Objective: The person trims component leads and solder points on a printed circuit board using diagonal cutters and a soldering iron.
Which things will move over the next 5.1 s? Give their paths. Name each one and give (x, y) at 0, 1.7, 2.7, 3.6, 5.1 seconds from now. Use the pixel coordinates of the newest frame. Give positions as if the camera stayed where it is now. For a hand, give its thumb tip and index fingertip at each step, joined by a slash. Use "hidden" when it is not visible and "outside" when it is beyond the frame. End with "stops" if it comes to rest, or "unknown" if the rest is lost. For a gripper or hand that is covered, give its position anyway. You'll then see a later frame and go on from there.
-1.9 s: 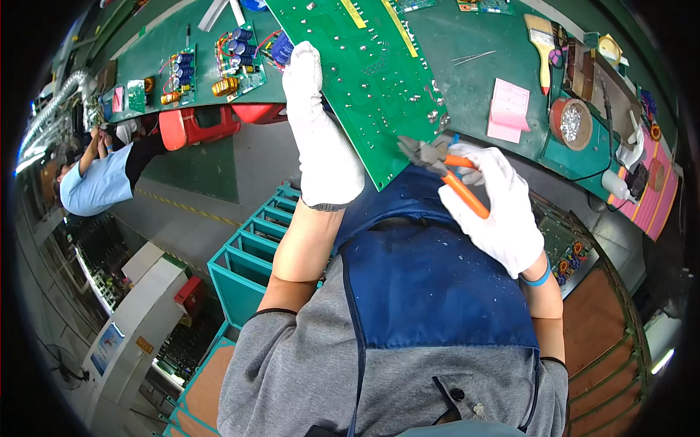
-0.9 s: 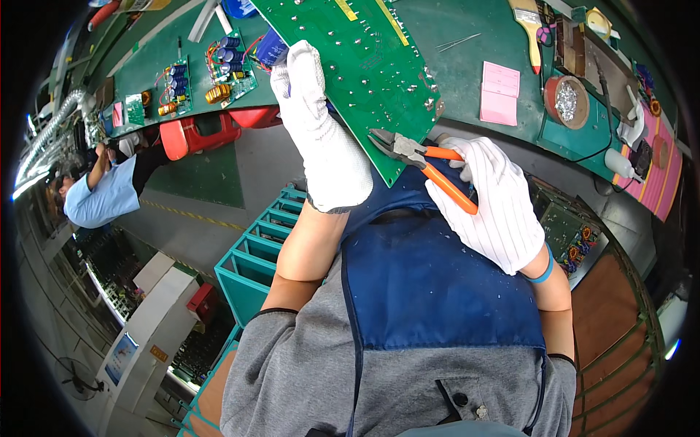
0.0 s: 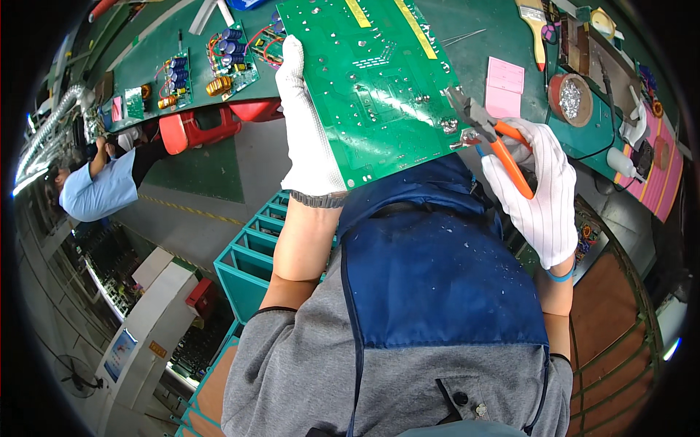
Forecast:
green circuit board with copper coil and blue capacitors: (374, 82) (402, 94) (466, 130) (464, 127) (456, 130)
orange-handled diagonal cutters: (488, 131) (478, 61) hidden hidden hidden
left hand: (287, 41)/(347, 24) (308, 37)/(377, 30) (304, 89)/(412, 59) (352, 69)/(413, 55) (358, 60)/(415, 58)
right hand: (488, 164)/(510, 126) (506, 86)/(458, 78) (553, 182)/(534, 141) (526, 192)/(538, 144) (526, 193)/(537, 145)

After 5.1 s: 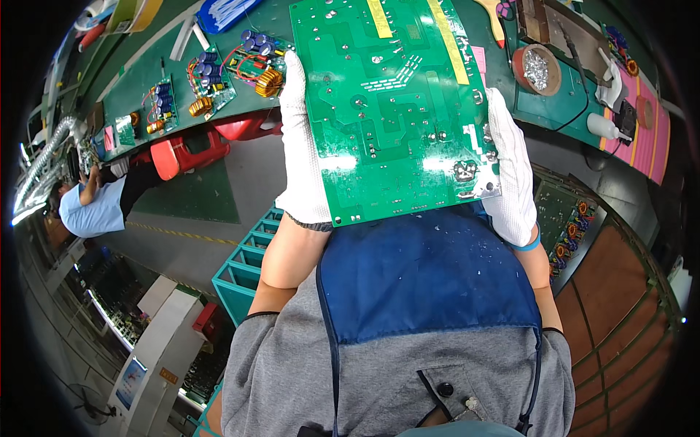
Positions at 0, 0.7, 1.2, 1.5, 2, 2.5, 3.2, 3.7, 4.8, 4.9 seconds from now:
green circuit board with copper coil and blue capacitors: (394, 101) (393, 95) (392, 92) (394, 92) (385, 91) (388, 95) (381, 93) (392, 99) (402, 94) (395, 96)
left hand: (290, 55)/(346, 45) (293, 47)/(360, 41) (269, 57)/(360, 28) (285, 50)/(362, 38) unknown
right hand: (487, 154)/(487, 104) (475, 133)/(477, 81) (476, 135)/(481, 85) (472, 134)/(474, 82) (465, 129)/(466, 78) (482, 128)/(462, 77) (479, 96)/(472, 64) (494, 122)/(478, 74) (503, 132)/(487, 83) (491, 138)/(489, 81)

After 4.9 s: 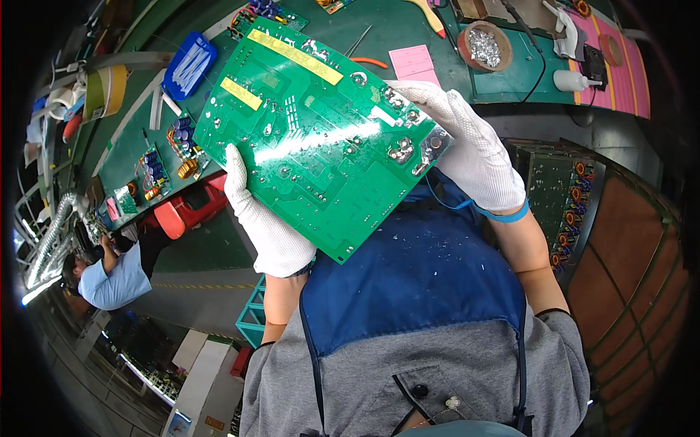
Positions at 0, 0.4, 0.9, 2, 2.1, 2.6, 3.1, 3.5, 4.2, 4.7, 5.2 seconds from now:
green circuit board with copper coil and blue capacitors: (315, 135) (311, 136) (302, 136) (299, 139) (301, 138) (309, 132) (315, 132) (328, 131) (441, 151) (453, 153) (420, 142)
left hand: (231, 154)/(260, 128) (227, 161)/(250, 133) (222, 182)/(232, 147) (230, 191)/(252, 144) (232, 190)/(253, 144) (244, 194)/(269, 151) (261, 198)/(288, 156) (272, 194)/(297, 152) (389, 198)/(399, 160) (395, 134)/(430, 115) (431, 151)/(436, 127)
right hand: (417, 142)/(394, 88) (424, 122)/(388, 89) (446, 121)/(389, 90) (457, 145)/(395, 105) (459, 142)/(397, 103) (468, 117)/(406, 90) (468, 122)/(411, 91) (477, 123)/(423, 93) (547, 158)/(510, 121) (502, 197)/(511, 168) (480, 187)/(481, 142)

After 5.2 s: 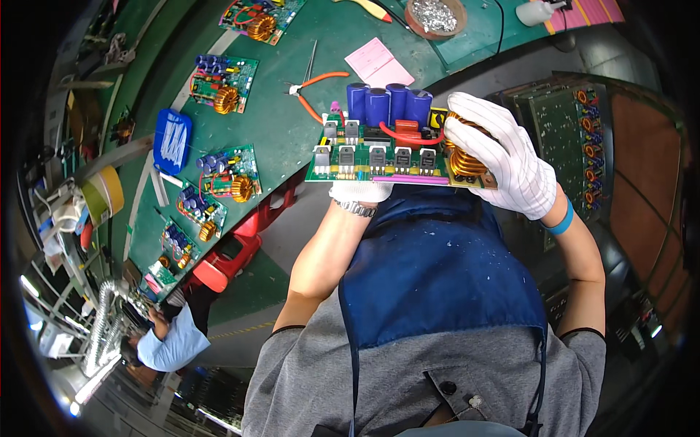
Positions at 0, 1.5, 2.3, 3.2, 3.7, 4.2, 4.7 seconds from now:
green circuit board with copper coil and blue capacitors: (396, 147) (604, 163) (627, 190) (618, 195) (598, 197) (589, 225) (587, 217)
left hand: (415, 148)/(411, 123) (581, 159)/(585, 148) (625, 163)/(620, 154) (611, 184)/(607, 184) (588, 150)/(581, 147) (530, 151)/(520, 154) (531, 147)/(520, 150)
right hand: (473, 171)/(449, 131) (610, 199)/(619, 175) (619, 219)/(624, 205) (610, 223)/(615, 208) (589, 208)/(593, 207) (579, 220)/(585, 224) (579, 211)/(585, 215)

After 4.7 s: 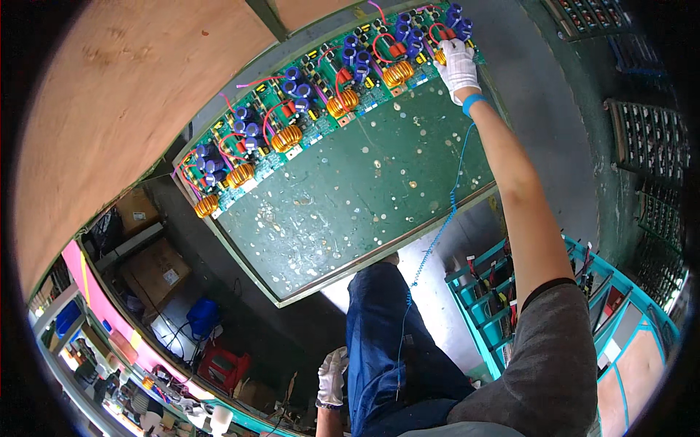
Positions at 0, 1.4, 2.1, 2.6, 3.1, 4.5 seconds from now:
left hand: (336, 354)/(344, 350) (343, 353)/(352, 349) (343, 352)/(351, 348) (347, 368)/(356, 362) (352, 422)/(354, 413) outside
right hand: (438, 62)/(442, 45) (435, 64)/(438, 47) (436, 61)/(433, 41) (424, 124)/(431, 111) (345, 374)/(341, 370) outside

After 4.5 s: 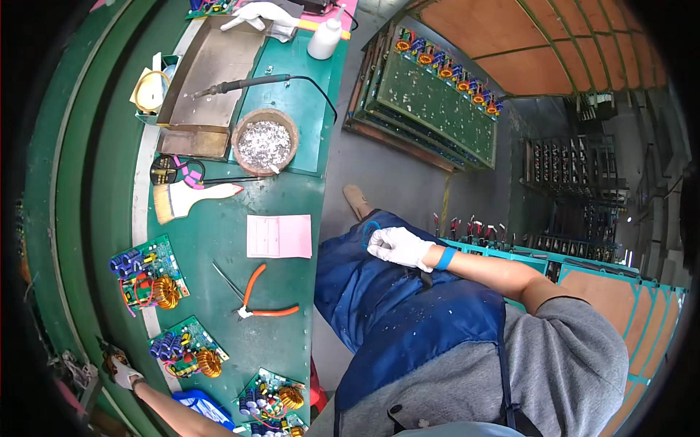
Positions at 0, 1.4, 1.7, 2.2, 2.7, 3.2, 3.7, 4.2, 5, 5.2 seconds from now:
green circuit board with copper coil and blue capacitors: (112, 356) (459, 165) (448, 167) (464, 121) (459, 124) (460, 123) (480, 103) (466, 158) (441, 198) (426, 231)
left hand: (110, 348)/(113, 356) (477, 200)/(462, 184) (457, 186)/(441, 169) (476, 129)/(463, 121) (472, 132)/(459, 124) (474, 133)/(461, 125) (493, 128)/(487, 108) (508, 211)/(513, 183) (475, 242)/(454, 253) (474, 265)/(447, 295)
right hand: (377, 249)/(380, 249) (475, 147)/(444, 153) (473, 126)/(466, 126) (485, 117)/(489, 120) (482, 115)/(487, 110) (483, 116)/(491, 111) (482, 103)/(469, 105) (479, 127)/(455, 136) (440, 105)/(406, 124) (419, 122)/(369, 147)

